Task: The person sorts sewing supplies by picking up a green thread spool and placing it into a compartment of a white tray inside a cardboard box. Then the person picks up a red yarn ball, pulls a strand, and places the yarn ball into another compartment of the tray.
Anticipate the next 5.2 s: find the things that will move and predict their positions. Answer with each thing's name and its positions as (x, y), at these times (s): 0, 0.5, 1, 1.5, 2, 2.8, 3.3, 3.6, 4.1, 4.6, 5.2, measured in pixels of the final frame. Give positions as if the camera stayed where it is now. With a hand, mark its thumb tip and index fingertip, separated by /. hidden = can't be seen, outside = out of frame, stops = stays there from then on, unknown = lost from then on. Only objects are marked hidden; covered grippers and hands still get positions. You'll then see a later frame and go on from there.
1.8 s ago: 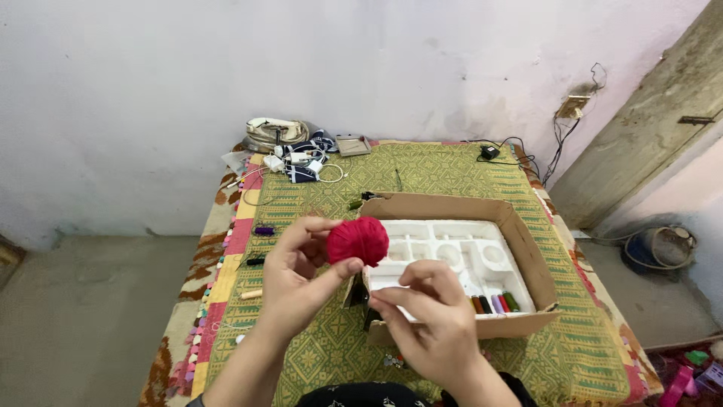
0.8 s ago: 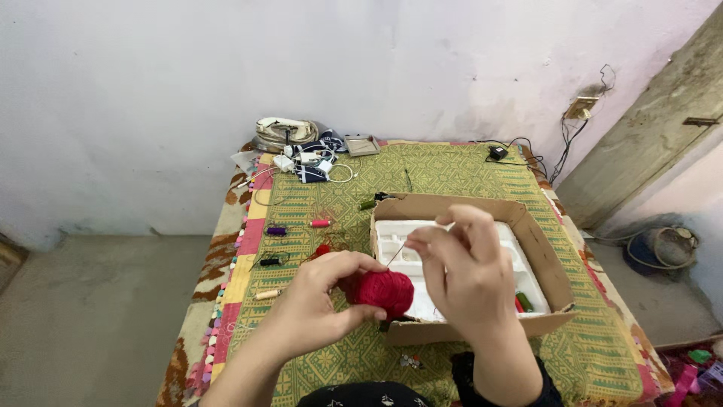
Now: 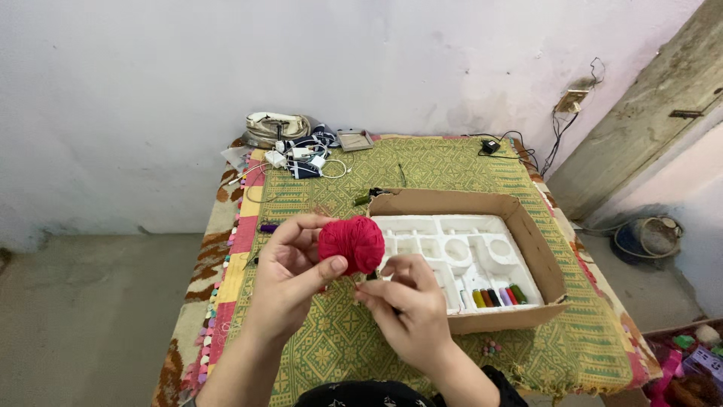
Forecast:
red yarn ball: (351, 243) (378, 302) (372, 278) (356, 242) (375, 287) (365, 254) (364, 267) (379, 301) (376, 289) (363, 261) (381, 309)
left hand: (342, 262)/(333, 223) (370, 325)/(371, 275) (376, 301)/(368, 258) (353, 263)/(341, 224) (367, 310)/(367, 260) (364, 278)/(349, 234) (353, 287)/(348, 239) (369, 325)/(372, 275) (374, 313)/(369, 265) (360, 281)/(345, 240) (376, 330)/(377, 284)
right hand: (365, 295)/(365, 287) (404, 226)/(403, 220) (398, 283)/(400, 273) (372, 304)/(369, 295) (392, 242)/(390, 234) (381, 289)/(386, 277) (380, 282)/(373, 270) (403, 247)/(398, 241) (401, 291)/(398, 281) (371, 309)/(376, 299) (398, 262)/(401, 255)

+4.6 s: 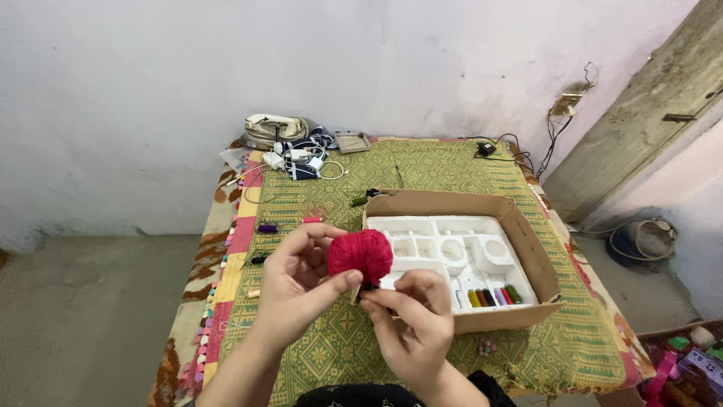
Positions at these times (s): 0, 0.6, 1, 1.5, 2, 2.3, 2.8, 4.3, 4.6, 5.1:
red yarn ball: (360, 256) (378, 303) (382, 276) (407, 258) (420, 236) (425, 238) (429, 241) (455, 251) stops
left hand: (357, 276)/(343, 235) (373, 323)/(374, 279) (388, 299)/(376, 256) (409, 277)/(402, 240) (426, 254)/(414, 222) (420, 258)/(422, 226) (433, 258)/(424, 229) (390, 240)/(383, 239) (382, 245)/(375, 244) (391, 289)/(380, 277)
right hand: (368, 303)/(373, 294) (395, 257)/(398, 251) (433, 251)/(435, 247) (434, 256)/(445, 215) (447, 241)/(466, 223) (445, 241)/(463, 207) (450, 245)/(450, 230) (457, 261)/(449, 232) (463, 259)/(457, 233) (463, 291)/(463, 268)

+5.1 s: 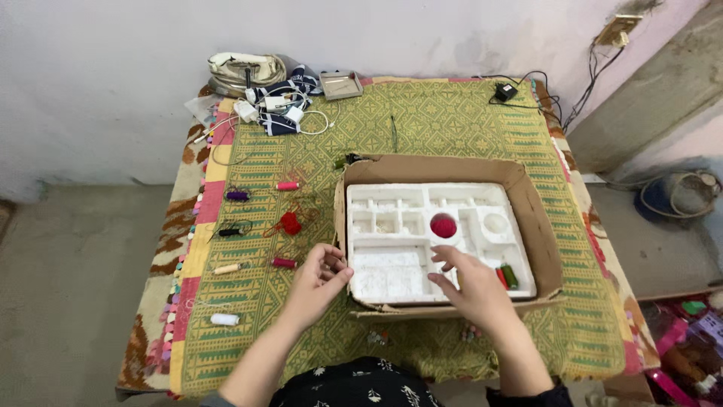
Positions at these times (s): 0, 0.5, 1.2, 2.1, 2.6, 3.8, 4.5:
white thread spool: (225, 320) (225, 320) (225, 320) (230, 306) (223, 287) (236, 236) (118, 209)
left hand: (351, 271)/(341, 256) (309, 294)/(305, 273) (212, 269)/(203, 255) (182, 309)/(181, 288) (194, 291)/(193, 274) (259, 240)/(261, 208) (134, 205)/(130, 170)
right hand: (431, 277)/(434, 251) (385, 319)/(387, 290) (299, 298)/(297, 267) (243, 311)/(236, 281) (237, 286)/(242, 244) (271, 272)/(279, 229) (433, 188)/(450, 171)

